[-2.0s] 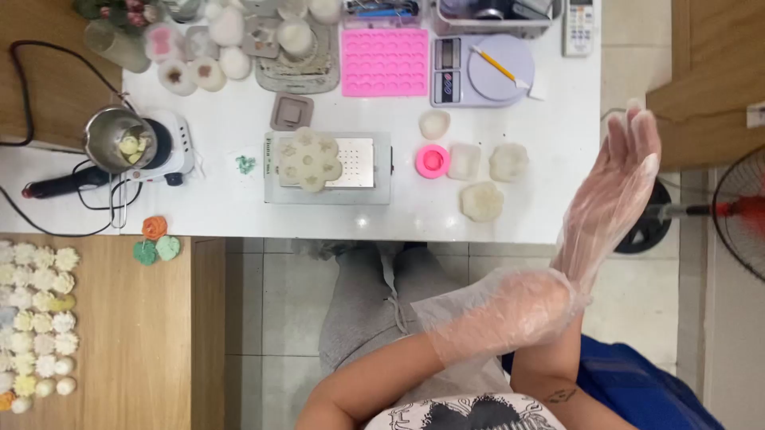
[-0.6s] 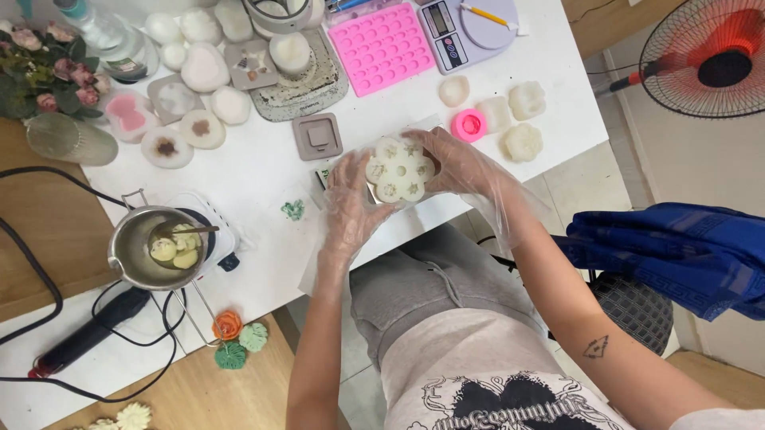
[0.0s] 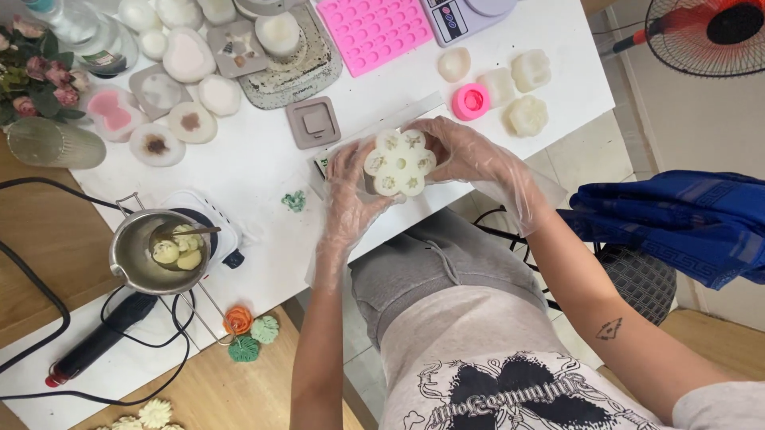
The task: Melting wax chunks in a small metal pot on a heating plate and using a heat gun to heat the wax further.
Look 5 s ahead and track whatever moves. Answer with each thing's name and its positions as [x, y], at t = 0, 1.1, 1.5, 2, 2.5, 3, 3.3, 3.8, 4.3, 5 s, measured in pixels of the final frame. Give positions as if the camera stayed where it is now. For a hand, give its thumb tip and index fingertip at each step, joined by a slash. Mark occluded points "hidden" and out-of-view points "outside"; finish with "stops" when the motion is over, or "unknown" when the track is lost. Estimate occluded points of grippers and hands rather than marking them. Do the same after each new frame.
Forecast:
white flower-shaped silicone mold with multiple cavities: [400, 162] [404, 174] [400, 176] [395, 170] [395, 173] [401, 170] [406, 160] [410, 160] [418, 158] [421, 152]
left hand: [402, 201]/[371, 141] [414, 213]/[373, 168] [416, 210]/[367, 169] [414, 202]/[356, 169] [415, 204]/[358, 170] [425, 213]/[361, 162] [415, 209]/[351, 165] [414, 205]/[349, 160] [406, 204]/[346, 163] [400, 211]/[344, 171]
right hand: [423, 183]/[407, 132] [435, 220]/[416, 190] [433, 227]/[415, 193] [430, 222]/[414, 185] [442, 195]/[434, 183] [426, 187]/[437, 144] [437, 173]/[440, 124] [430, 180]/[409, 134] [438, 177]/[413, 133] [420, 96]/[424, 98]

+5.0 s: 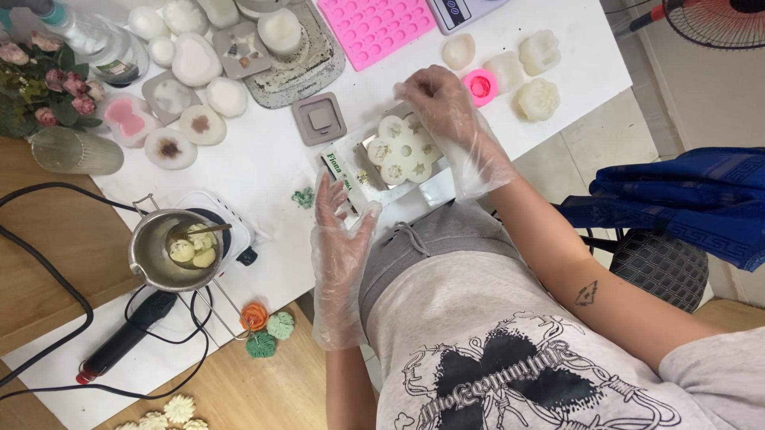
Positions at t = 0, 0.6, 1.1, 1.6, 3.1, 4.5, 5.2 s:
white flower-shaped silicone mold with multiple cavities: [404, 149] [398, 153] [393, 168] [359, 159] stops
thin gold spoon: [206, 229] [206, 229] [206, 229] [206, 229] [206, 229] [190, 237] [171, 237]
left hand: [379, 210]/[321, 170] [396, 207]/[357, 171] [376, 227]/[335, 204] [409, 216]/[351, 218] [376, 271]/[343, 276] [241, 353]/[253, 354] [245, 310]/[211, 315]
right hand: [400, 93]/[405, 95] [420, 169]/[428, 146] [428, 156]/[411, 135] [423, 152]/[397, 133] [301, 149]/[283, 143] [176, 226]/[190, 229] [178, 228]/[167, 222]

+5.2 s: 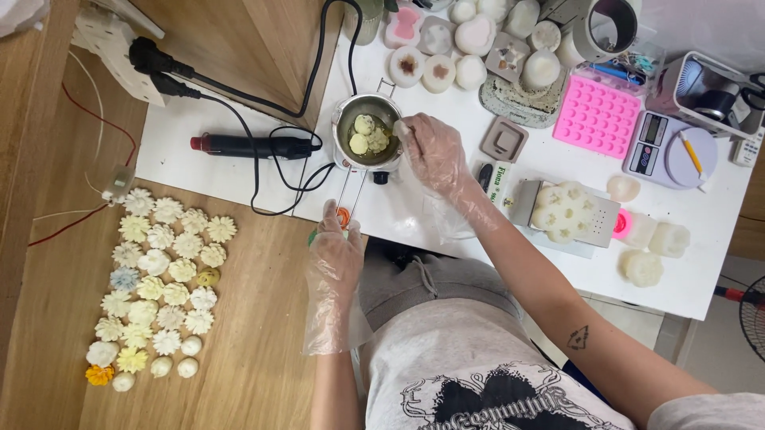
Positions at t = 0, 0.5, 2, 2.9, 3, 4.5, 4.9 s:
thin gold spoon: [393, 131] [388, 129] [385, 127] [381, 130] [378, 132] [388, 146] [397, 135]
left hand: [353, 222]/[326, 200] [350, 221]/[327, 201] [354, 215]/[331, 196] [355, 216]/[332, 198] [355, 215]/[333, 196] [360, 201]/[344, 190] [361, 193]/[354, 188]
right hand: [405, 132]/[404, 122] [404, 117]/[402, 113] [399, 122]/[398, 119] [386, 129]/[389, 126] [389, 128]/[390, 122] [409, 138]/[399, 142] [418, 139]/[413, 133]

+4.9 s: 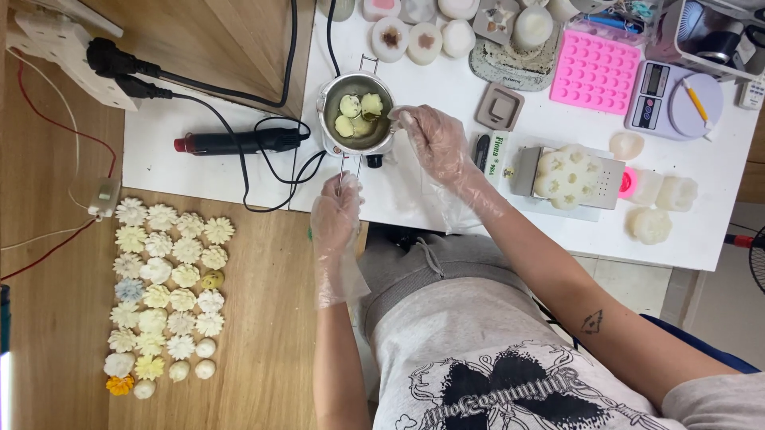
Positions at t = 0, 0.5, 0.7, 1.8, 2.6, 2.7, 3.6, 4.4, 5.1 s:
small metal pot with wire handle: [357, 112] [358, 117] [360, 120] [437, 111] [571, 153] [569, 152] [528, 149] [535, 158] [533, 163]
thin gold spoon: [379, 117] [384, 120] [386, 122] [497, 104] [573, 140] [567, 140] [545, 145] [537, 137] [533, 137]
left hand: [353, 181]/[346, 176] [345, 166]/[365, 186] [348, 171]/[357, 203] [397, 172]/[388, 214] [529, 215]/[504, 241] [528, 217]/[507, 243] [497, 218]/[482, 237] [504, 225]/[488, 245] [500, 227]/[487, 239]
right hand: [405, 118]/[398, 112] [411, 114]/[401, 115] [412, 114]/[401, 116] [566, 75]/[534, 92] [633, 102]/[593, 122] [626, 99]/[589, 117] [583, 116]/[558, 130] [595, 96]/[561, 113] [587, 97]/[552, 109]

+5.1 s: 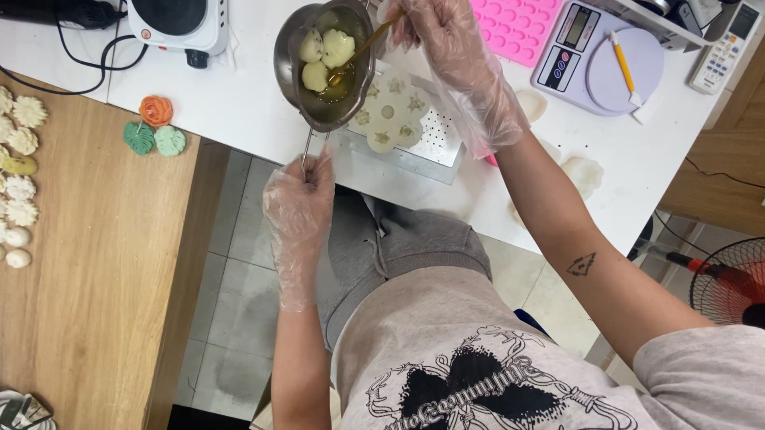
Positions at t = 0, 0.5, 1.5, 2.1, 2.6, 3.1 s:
right hand: outside/[389, 16] [413, 3]/[392, 26] [415, 3]/[398, 22] [415, 4]/[398, 22] [418, 6]/[402, 23] [420, 8]/[403, 24]

